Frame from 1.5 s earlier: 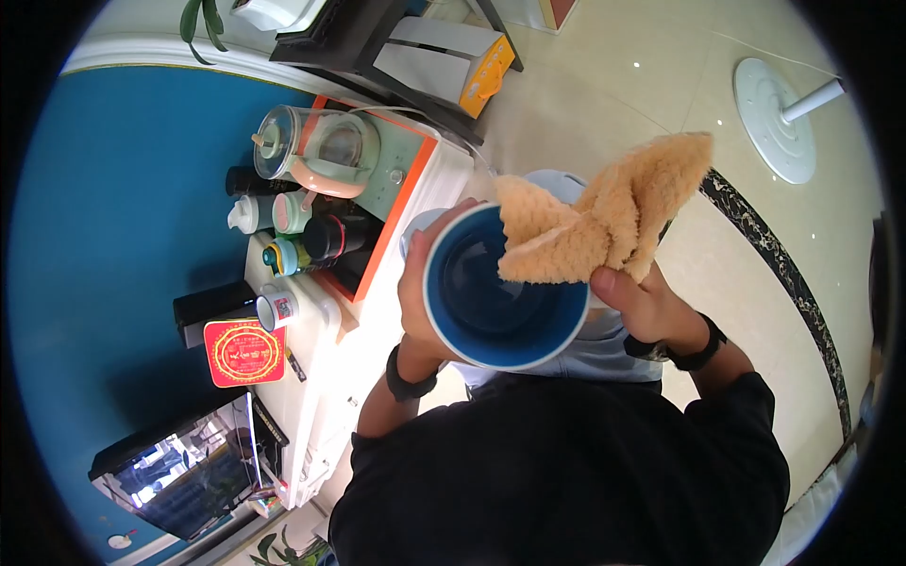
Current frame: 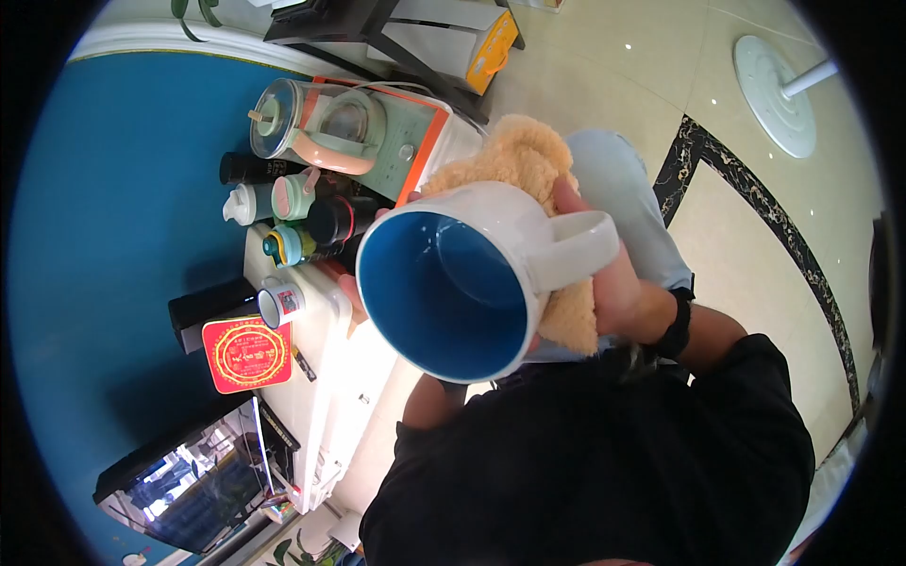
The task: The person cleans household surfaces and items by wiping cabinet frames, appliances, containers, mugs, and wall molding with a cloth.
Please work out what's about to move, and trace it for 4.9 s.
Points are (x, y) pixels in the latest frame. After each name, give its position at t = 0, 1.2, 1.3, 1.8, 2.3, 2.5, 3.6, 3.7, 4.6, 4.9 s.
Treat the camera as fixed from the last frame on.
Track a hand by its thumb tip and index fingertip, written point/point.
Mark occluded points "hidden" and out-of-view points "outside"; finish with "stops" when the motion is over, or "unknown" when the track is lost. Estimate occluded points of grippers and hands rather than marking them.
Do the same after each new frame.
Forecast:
white mug with blue interior: (464, 277) (414, 246) (418, 240) (423, 244) (429, 248) (431, 249) (441, 273) (435, 280) (422, 267) (415, 234)
fluffy orange cloth: (527, 170) (577, 231) (610, 231) (573, 317) (554, 312) (582, 305) (544, 233) (526, 237) (451, 383) (445, 357)
left hand: (359, 291)/(404, 203) (425, 307)/(371, 237) (429, 297)/(361, 239) unknown
right hand: (552, 183)/(481, 202) (565, 274)/(528, 236) (581, 279)/(553, 222) (525, 318)/(504, 249) (511, 322)/(497, 267) (537, 330)/(519, 258) (509, 303)/(498, 259) (497, 315)/(483, 272) (454, 364)/(432, 342) (442, 329)/(407, 280)

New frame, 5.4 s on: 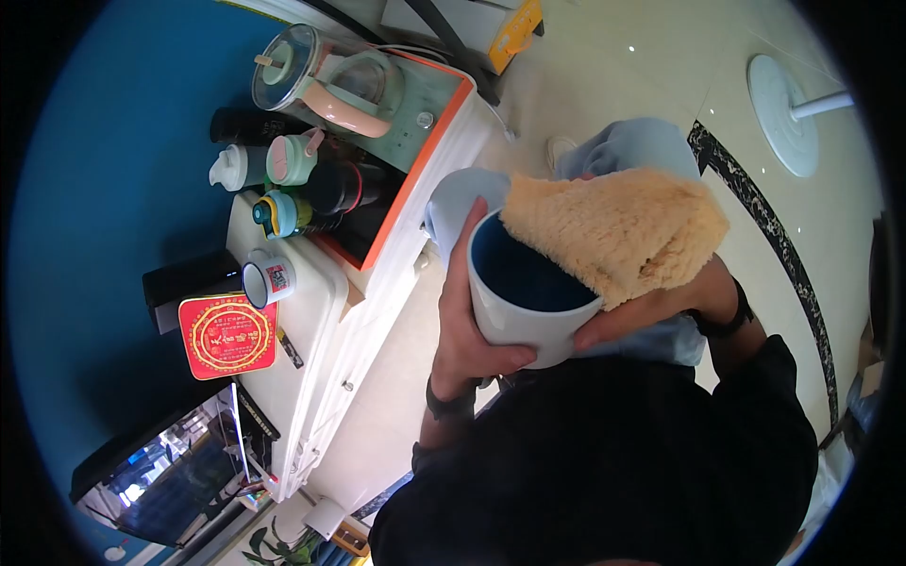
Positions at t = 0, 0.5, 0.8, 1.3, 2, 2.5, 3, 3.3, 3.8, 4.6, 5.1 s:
white mug with blue interior: (531, 287) (493, 241) (430, 252) (189, 223) (197, 82) (244, 57) (283, 51) (290, 36) hidden hidden hidden
fluffy orange cloth: (620, 233) (615, 191) (572, 236) (686, 109) (653, 104) (664, 106) (666, 115) (668, 128) (660, 133) (465, 85) (447, 92)
left hand: (532, 358)/(469, 207) (407, 320)/(433, 201) (434, 326)/(381, 227) (172, 249)/(172, 230) (190, 68)/(182, 92) (253, 45)/(237, 58) (283, 59)/(287, 60) (277, 43)/(296, 47) (287, 52)/(297, 54) (386, 156)/(359, 44) (431, 126)/(413, 94)
right hand: (582, 344)/(553, 237) (549, 265)/(540, 220) (504, 298)/(505, 230) (610, 112)/(589, 105) (600, 113)/(590, 107) (615, 116)/(600, 103) (620, 132)/(605, 120) (618, 146)/(607, 136) (599, 152)/(594, 143) (430, 81)/(412, 120) (400, 96)/(421, 120)

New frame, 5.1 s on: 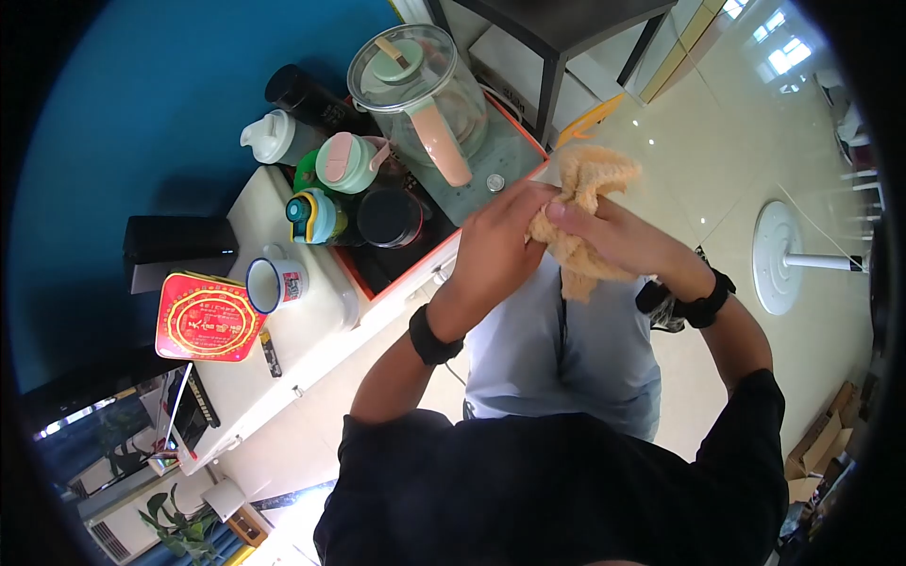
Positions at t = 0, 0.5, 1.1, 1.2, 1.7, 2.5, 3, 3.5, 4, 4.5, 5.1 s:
fluffy orange cloth: (583, 212) (535, 153) (545, 156) (548, 166) (520, 184) (523, 207) (559, 168) (538, 3) outside outside hidden
left hand: (547, 229)/(553, 197) (523, 166)/(521, 138) (533, 150)/(529, 141) (536, 157)/(534, 145) (504, 199)/(507, 179) (507, 219)/(502, 196) (543, 186)/(547, 128) (586, 26)/outside (619, 15)/outside (573, 12)/(544, 3) unknown
right hand: (553, 202)/(540, 218) (544, 186)/(531, 140) (542, 166)/(548, 154) (545, 174)/(551, 158) (531, 193)/(522, 183) (535, 205)/(513, 194) (576, 187)/(552, 135) (558, 35)/(536, 3) (603, 20)/outside outside unknown

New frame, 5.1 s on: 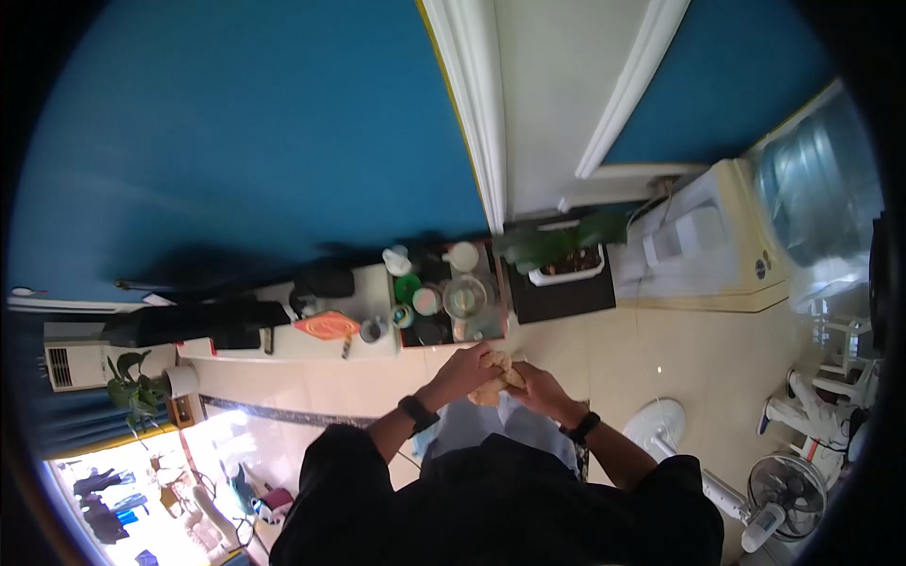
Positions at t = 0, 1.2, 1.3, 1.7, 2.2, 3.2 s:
fluffy orange cloth: (497, 375) (613, 35) (692, 27) (665, 53) (726, 32) (547, 48)
left hand: (503, 371)/(491, 356) (629, 74)/(603, 14) (704, 73)/(683, 7) (686, 92)/(677, 47) (743, 68)/(738, 30) (568, 69)/(543, 49)
right hand: (508, 387)/(513, 367) (615, 77)/(644, 24) (670, 64)/(707, 28) (645, 95)/(662, 59) (711, 50)/(737, 32) (555, 103)/(552, 80)

